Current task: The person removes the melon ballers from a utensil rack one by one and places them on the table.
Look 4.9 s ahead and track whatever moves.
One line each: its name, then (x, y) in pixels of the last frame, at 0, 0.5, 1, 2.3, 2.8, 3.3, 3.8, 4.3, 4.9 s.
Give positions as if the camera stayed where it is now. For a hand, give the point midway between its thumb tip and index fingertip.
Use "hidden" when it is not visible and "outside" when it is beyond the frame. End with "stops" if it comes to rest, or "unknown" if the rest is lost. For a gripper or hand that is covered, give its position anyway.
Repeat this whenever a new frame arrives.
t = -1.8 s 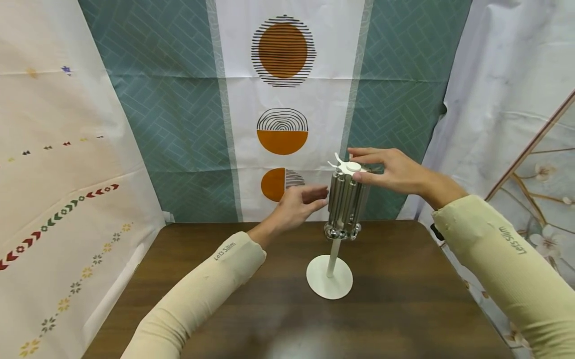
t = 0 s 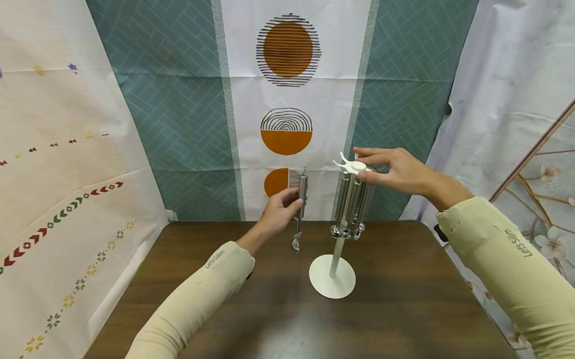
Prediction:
large steel melon baller: (300, 210) (296, 223) (294, 241) (291, 269) (290, 271) stops
left hand: (301, 196) (298, 206) (293, 222) (288, 249) (287, 255) (288, 257) (284, 254) (288, 234) (310, 204)

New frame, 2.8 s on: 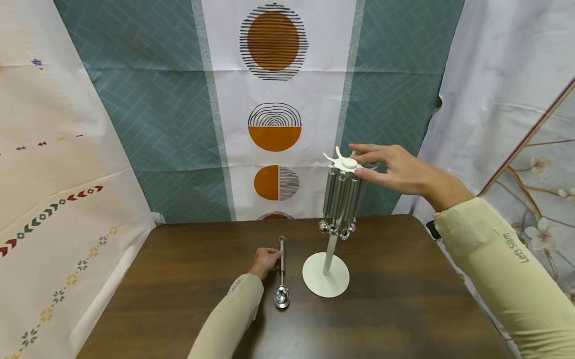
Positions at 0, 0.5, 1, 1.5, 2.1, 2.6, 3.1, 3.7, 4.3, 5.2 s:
small steel melon baller: hidden hidden hidden hidden hidden hidden (328, 198) (308, 189) (286, 197) (270, 224)
left hand: (280, 254) (280, 256) (277, 253) (280, 234) (301, 202) (320, 192) (329, 195) (308, 187) (289, 192) (270, 213)

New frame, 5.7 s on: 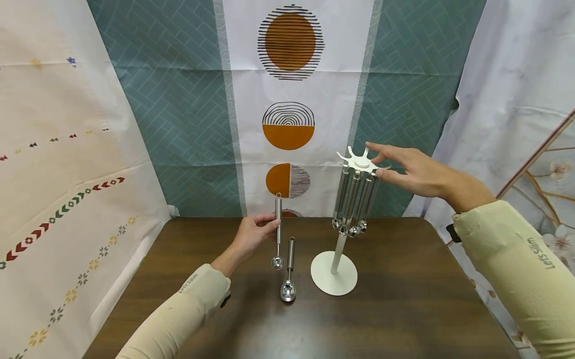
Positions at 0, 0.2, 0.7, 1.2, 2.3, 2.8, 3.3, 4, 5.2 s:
small steel melon baller: (279, 231) (276, 234) (271, 244) (267, 251) (268, 260) (267, 262) (267, 268) stops
left hand: (277, 220) (276, 223) (271, 235) (268, 242) (269, 251) (269, 255) (267, 255) (277, 239) (312, 201)
right hand: (368, 158) (367, 157) (367, 158) (367, 158) (367, 158) (368, 165) stops

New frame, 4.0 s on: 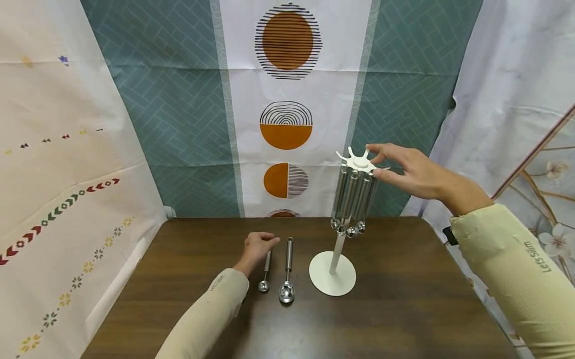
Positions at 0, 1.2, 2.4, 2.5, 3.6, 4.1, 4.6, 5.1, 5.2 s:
medium steel melon baller: hidden hidden (339, 199) (339, 199) (325, 191) (305, 194) (296, 196) (284, 202) (283, 203)
left hand: (275, 239) (311, 201) (338, 194) (338, 194) (324, 189) (304, 191) (295, 192) (284, 197) (282, 198)

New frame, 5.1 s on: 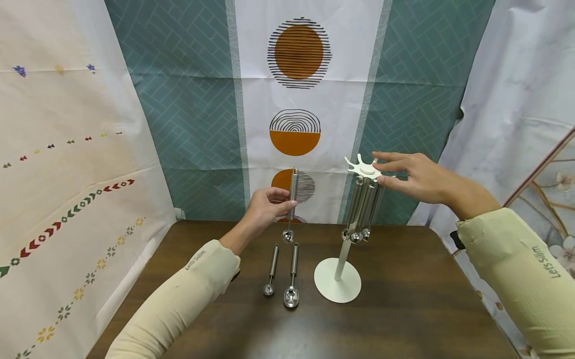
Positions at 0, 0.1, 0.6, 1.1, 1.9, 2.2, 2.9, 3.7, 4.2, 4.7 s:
medium steel melon baller: (292, 205) (290, 206) (281, 212) (274, 219) (263, 233) (261, 237) (257, 246) (255, 258) (256, 262) (257, 266)
left hand: (292, 200) (289, 202) (281, 207) (273, 214) (263, 226) (260, 230) (255, 240) (252, 251) (254, 256) (254, 259)

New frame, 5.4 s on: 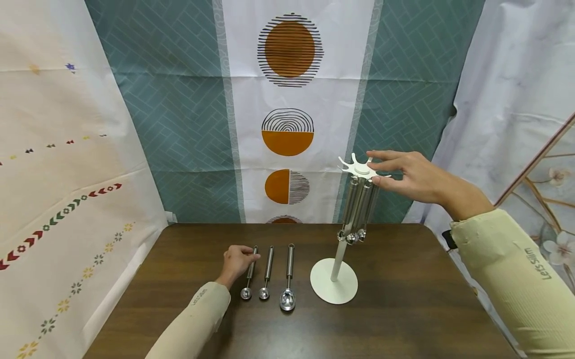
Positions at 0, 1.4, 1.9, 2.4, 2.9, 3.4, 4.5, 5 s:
steel melon baller with tiny scoop: hidden hidden (342, 204) (340, 205) (331, 203) (325, 201) (279, 232) (267, 242)
left hand: (253, 255) (316, 219) (336, 213) (340, 210) (329, 209) (322, 208) (277, 234) (266, 241)
right hand: (368, 173) (373, 176) stops

